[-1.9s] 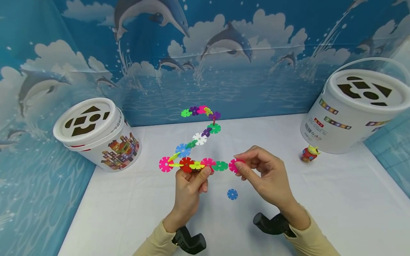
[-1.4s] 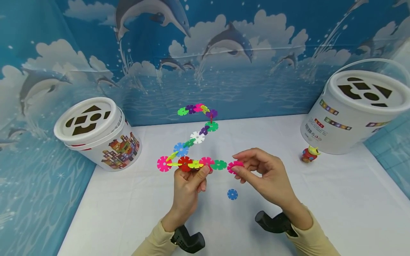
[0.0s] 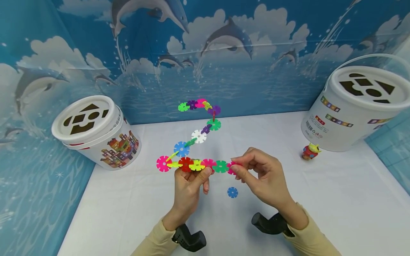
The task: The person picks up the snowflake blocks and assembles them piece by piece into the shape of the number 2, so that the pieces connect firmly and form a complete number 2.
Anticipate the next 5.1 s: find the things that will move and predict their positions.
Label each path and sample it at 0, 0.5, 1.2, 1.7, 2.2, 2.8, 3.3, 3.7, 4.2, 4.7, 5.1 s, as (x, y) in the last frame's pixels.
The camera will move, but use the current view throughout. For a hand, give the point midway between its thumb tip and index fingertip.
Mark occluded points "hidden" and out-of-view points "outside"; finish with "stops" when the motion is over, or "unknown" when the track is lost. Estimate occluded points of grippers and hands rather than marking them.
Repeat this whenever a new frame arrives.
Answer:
multicolored snowflake-block number 2: (199, 137) (192, 134) (194, 133) (192, 134) (193, 134) (197, 136) (199, 137) (202, 137) (202, 136) (190, 134) (193, 134)
blue snowflake block: (233, 192) (233, 192) (230, 191) (227, 180) (232, 162) (229, 167) (231, 166) (232, 167) (232, 168) (227, 162) (230, 163)
right hand: (239, 166) (235, 162) (238, 189) (234, 181) (240, 159) (236, 164) (238, 166) (238, 169) (236, 169) (234, 163) (237, 163)

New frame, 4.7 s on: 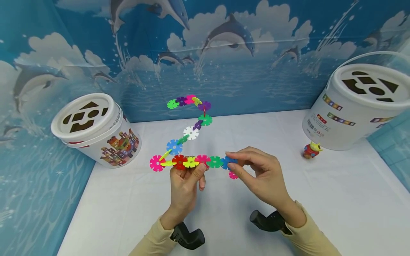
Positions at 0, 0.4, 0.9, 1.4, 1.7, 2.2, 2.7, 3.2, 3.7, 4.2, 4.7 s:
multicolored snowflake-block number 2: (191, 133) (193, 133) (188, 132) (195, 133) (196, 135) (197, 136) (197, 136) (196, 136) (195, 135) (203, 137) (202, 137)
blue snowflake block: (229, 163) (232, 164) (223, 184) (226, 189) stops
green snowflake block: (215, 162) (217, 164) (215, 164) (219, 166) (219, 166) (223, 167) (222, 167) (229, 163) (227, 169) (226, 172) (224, 172)
left hand: (211, 165) (210, 166) (208, 166) (212, 167) (213, 167) (216, 168) (214, 167) (213, 167) (214, 169) (218, 172) (217, 171)
right hand: (235, 162) (238, 163) (228, 182) (226, 176) (228, 168) (225, 170) (222, 170) (230, 165) (234, 172) (233, 172) (230, 171)

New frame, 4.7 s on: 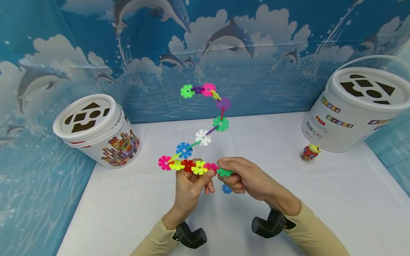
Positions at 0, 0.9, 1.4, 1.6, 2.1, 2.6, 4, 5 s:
multicolored snowflake-block number 2: (203, 137) (200, 138) (200, 137) (200, 137) (199, 138) stops
pink snowflake block: hidden hidden hidden hidden hidden (233, 176) (235, 162) (232, 167)
green snowflake block: (224, 171) (225, 169) (224, 170) (222, 170) (222, 170) (220, 162) (217, 163) (220, 168)
right hand: (231, 171) (233, 169) (231, 170) (229, 170) (229, 168) (231, 156) (238, 161) (240, 169)

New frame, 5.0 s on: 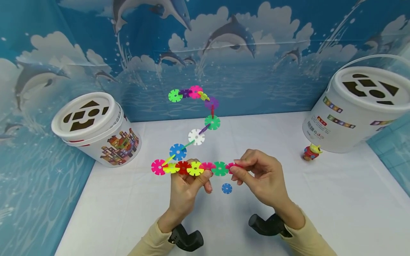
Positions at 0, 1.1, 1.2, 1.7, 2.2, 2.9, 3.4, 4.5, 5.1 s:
multicolored snowflake-block number 2: (196, 137) (190, 134) (190, 134) (188, 132) (190, 132) (189, 132) (192, 133) (195, 135) (194, 136)
pink snowflake block: (233, 168) (239, 167) (239, 167) (234, 166) (235, 179) stops
blue snowflake block: (227, 188) (227, 188) (227, 188) (227, 188) (227, 188) (221, 172) (228, 166) (226, 164) (225, 167)
green snowflake block: (220, 169) (214, 169) (215, 169) (213, 166) (214, 166) (212, 162) (214, 163) (214, 164) (215, 168)
left hand: (214, 171) (210, 170) (210, 171) (208, 167) (209, 167) (208, 163) stops
right hand: (241, 170) (242, 164) (242, 165) (240, 163) (239, 178) (230, 172) (238, 164) (234, 167) (233, 169)

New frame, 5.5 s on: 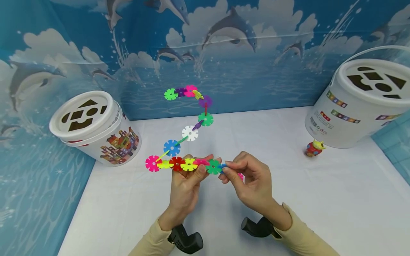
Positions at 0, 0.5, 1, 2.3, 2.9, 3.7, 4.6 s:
pink snowflake block: (240, 177) (240, 177) (237, 177) (238, 161) (234, 162) (232, 161) (233, 164)
green snowflake block: (213, 167) (213, 164) (207, 160) (208, 161) (207, 160) (207, 158) (210, 163)
left hand: (210, 163) (209, 162) (202, 157) (204, 157) (204, 158) (204, 155) (205, 163)
right hand: (232, 170) (232, 164) (242, 173) (247, 159) (244, 167) (241, 165) (242, 169)

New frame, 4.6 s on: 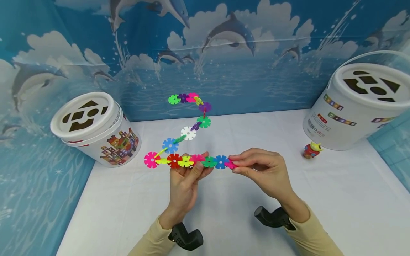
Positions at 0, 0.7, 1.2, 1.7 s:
multicolored snowflake-block number 2: (188, 133) (196, 136) (204, 153) (210, 163)
pink snowflake block: (232, 164) (236, 158) (236, 171) (240, 178)
blue snowflake block: (221, 162) (225, 157) (228, 170) (232, 178)
green snowflake block: (209, 162) (215, 157) (220, 170) (224, 178)
left hand: (204, 162) (215, 156) (221, 170) (226, 179)
right hand: (241, 168) (244, 161) (244, 174) (247, 180)

